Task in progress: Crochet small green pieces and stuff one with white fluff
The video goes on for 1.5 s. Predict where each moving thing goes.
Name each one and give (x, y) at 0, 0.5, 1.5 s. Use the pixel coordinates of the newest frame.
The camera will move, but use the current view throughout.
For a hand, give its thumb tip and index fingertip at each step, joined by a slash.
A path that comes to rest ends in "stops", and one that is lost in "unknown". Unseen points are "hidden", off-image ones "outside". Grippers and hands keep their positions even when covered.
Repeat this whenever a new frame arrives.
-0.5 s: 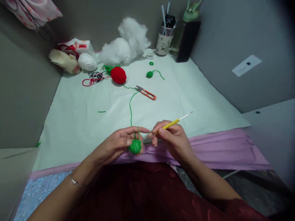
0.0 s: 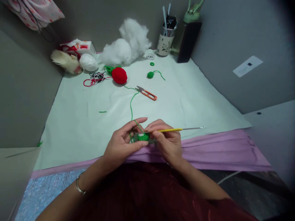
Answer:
yellow-handled crochet hook: (171, 130) (165, 126) (159, 119)
left hand: (149, 143)/(146, 120) (146, 136)/(143, 114) (144, 136)/(139, 112)
right hand: (153, 132)/(148, 131) (149, 128)/(147, 126) (144, 125)/(141, 124)

